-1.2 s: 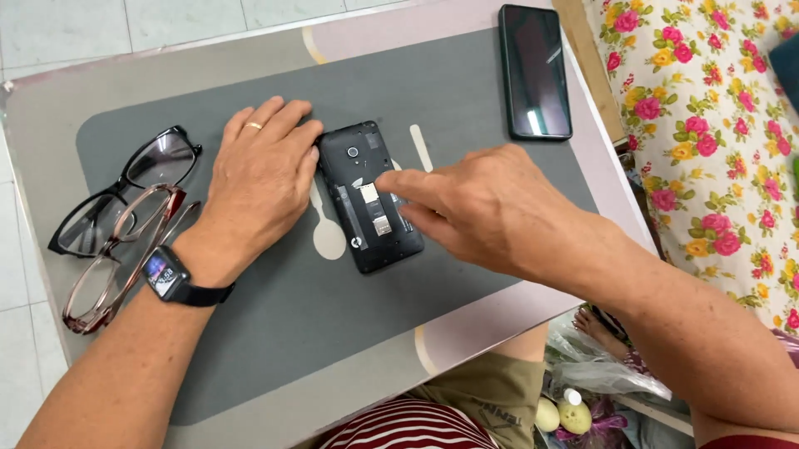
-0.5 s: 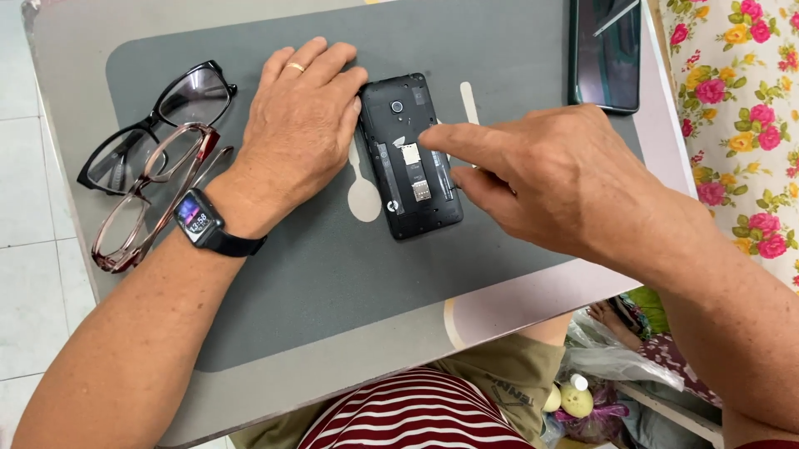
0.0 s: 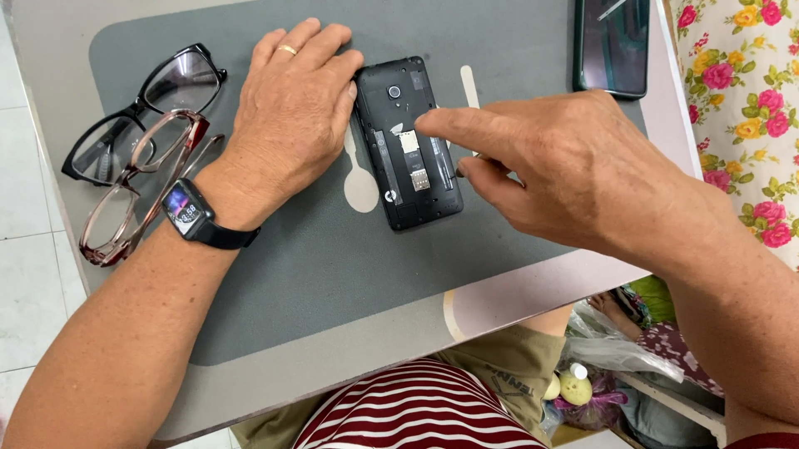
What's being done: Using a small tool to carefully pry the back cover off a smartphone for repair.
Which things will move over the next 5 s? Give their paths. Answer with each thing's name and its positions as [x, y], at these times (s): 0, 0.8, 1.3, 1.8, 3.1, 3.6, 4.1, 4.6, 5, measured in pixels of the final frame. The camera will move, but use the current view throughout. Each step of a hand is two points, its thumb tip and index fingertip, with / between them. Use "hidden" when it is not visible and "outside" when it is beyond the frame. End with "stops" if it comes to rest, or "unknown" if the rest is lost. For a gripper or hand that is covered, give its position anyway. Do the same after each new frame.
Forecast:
right hand: [482, 151]/[430, 127] [473, 156]/[438, 130] [471, 157]/[439, 135] [471, 159]/[439, 135] [481, 158]/[432, 127] [483, 158]/[438, 133] [485, 158]/[436, 134] [466, 166]/[450, 145] [486, 160]/[437, 137]

